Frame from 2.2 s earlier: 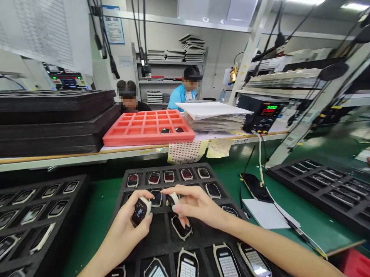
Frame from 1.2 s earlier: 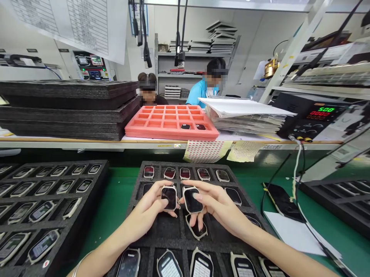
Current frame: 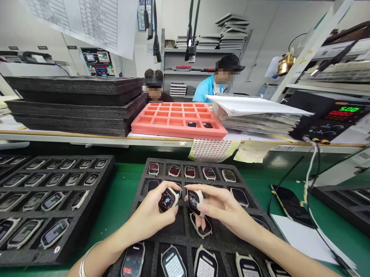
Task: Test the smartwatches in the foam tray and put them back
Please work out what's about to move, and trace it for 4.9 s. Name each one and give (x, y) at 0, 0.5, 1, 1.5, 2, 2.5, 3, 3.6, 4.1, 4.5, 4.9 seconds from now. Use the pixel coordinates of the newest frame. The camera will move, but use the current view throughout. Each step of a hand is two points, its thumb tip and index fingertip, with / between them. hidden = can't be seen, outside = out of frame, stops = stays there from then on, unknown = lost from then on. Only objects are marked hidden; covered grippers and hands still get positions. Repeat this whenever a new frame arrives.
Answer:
left hand: (175, 206)/(181, 190) (174, 208)/(181, 192) (175, 207)/(180, 191) (175, 208)/(180, 192) (173, 206)/(178, 190) (182, 204)/(181, 181) (175, 195)/(181, 183) (179, 206)/(181, 191) (177, 206)/(180, 190) (177, 208)/(181, 193) (175, 210)/(181, 195)
right hand: (197, 204)/(185, 186) (197, 205)/(185, 187) (197, 206)/(185, 186) (197, 205)/(185, 184) (200, 204)/(188, 186) (199, 198)/(186, 179) (197, 195)/(186, 183) (196, 200)/(185, 185) (196, 210)/(184, 188) stops

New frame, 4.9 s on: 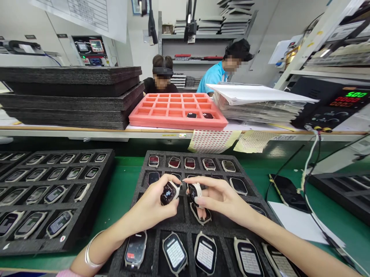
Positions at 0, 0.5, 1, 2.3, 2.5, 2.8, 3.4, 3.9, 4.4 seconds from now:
silver smartwatch: (169, 193) (168, 190) (169, 190) (164, 187) (172, 185) (174, 185) (175, 187) (175, 186) (173, 190)
silver smartwatch: (195, 193) (195, 193) (196, 189) (201, 188) (198, 187) (199, 188) (201, 188) (201, 192) (235, 213)
left hand: (176, 200)/(181, 186) (176, 197)/(180, 182) (177, 196)/(180, 181) (176, 192)/(177, 173) (178, 187)/(178, 171) (174, 182)/(179, 171) (175, 186)/(180, 175) (178, 185)/(178, 174) (181, 185)/(179, 178)
right hand: (195, 199)/(183, 180) (195, 199)/(183, 178) (195, 197)/(185, 177) (203, 190)/(190, 170) (199, 185)/(187, 173) (198, 184)/(188, 169) (198, 184)/(189, 169) (200, 209)/(190, 173) (237, 220)/(224, 197)

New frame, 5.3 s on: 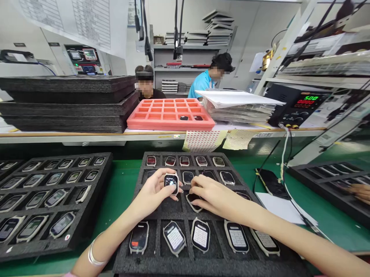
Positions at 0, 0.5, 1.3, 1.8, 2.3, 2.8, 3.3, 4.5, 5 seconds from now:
silver smartwatch: (171, 184) (168, 183) (165, 183) (166, 189) (165, 187) (165, 190) (164, 188) (169, 184) (165, 184)
silver smartwatch: (195, 202) (191, 193) (183, 176) (187, 183) (186, 182) (190, 187) (189, 186) (190, 180) (185, 181)

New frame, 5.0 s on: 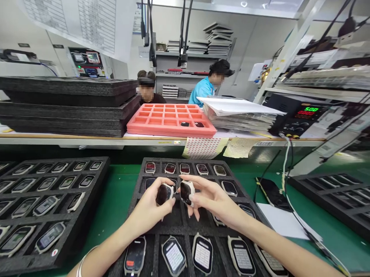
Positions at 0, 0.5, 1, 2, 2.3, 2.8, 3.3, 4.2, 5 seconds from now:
silver smartwatch: (187, 192) (188, 191) (189, 196) (191, 200) (191, 200) (191, 201) (192, 203) (194, 193) (194, 196)
left hand: (177, 197)/(175, 185) (174, 195)/(175, 182) (175, 199)/(177, 185) (173, 204)/(177, 189) (172, 204)/(178, 189) (173, 203)/(177, 188) (173, 201)/(175, 187) (171, 191)/(177, 179) (171, 193)/(174, 180)
right hand: (191, 196)/(180, 176) (189, 193)/(179, 178) (192, 196)/(180, 179) (193, 202)/(181, 186) (193, 203)/(181, 187) (194, 205)/(181, 188) (195, 206)/(182, 190) (195, 190)/(185, 174) (195, 212)/(184, 180)

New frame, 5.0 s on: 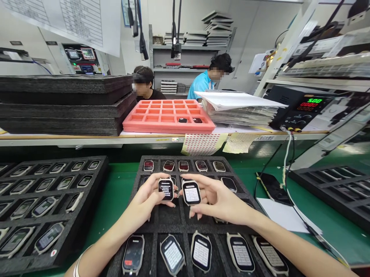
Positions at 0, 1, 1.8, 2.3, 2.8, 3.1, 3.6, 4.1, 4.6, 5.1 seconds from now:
silver smartwatch: (165, 189) (168, 194) (171, 203) (168, 208) stops
silver smartwatch: (191, 192) (198, 208) stops
purple smartwatch: (147, 182) (147, 182) (147, 182) (151, 180) (154, 164) (157, 165) (157, 170) stops
silver smartwatch: (170, 181) (170, 181) (167, 181) (166, 181) (175, 158) (175, 163) (174, 168) (174, 168) (176, 170) (176, 170)
left hand: (166, 190)/(170, 177) (175, 196)/(174, 184) (180, 220)/(182, 195) (152, 179)/(151, 179) (155, 158)/(159, 156) (165, 167)/(166, 160) (167, 174)/(165, 161) (165, 176)/(166, 163) stops
right hand: (192, 208)/(181, 176) (197, 203)/(187, 188) (167, 183)/(165, 183) (163, 186)/(165, 180) (176, 157)/(169, 151) (176, 168)/(167, 159) (177, 168)/(166, 160) (178, 169)/(167, 160) (179, 172)/(167, 162) (179, 172)/(167, 163)

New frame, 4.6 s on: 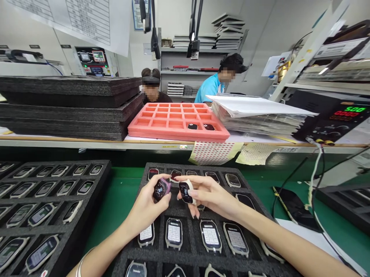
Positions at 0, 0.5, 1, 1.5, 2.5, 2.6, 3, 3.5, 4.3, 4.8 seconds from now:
purple smartwatch: (161, 189) (161, 190) (160, 190) (163, 186) (164, 188) (163, 189) (164, 187) (164, 182) (166, 184) (166, 185)
silver smartwatch: (186, 192) (187, 192) (186, 191) (186, 189) (185, 186) (183, 189) (180, 185) (182, 179) (184, 181) (184, 183)
right hand: (188, 191)/(174, 177) (189, 192)/(175, 178) (189, 191)/(175, 177) (190, 185)/(176, 178) (187, 187)/(177, 172) (185, 189)/(175, 174) (179, 185)/(172, 171) (184, 181)/(176, 172) (186, 184)/(176, 172) (185, 186)/(175, 175)

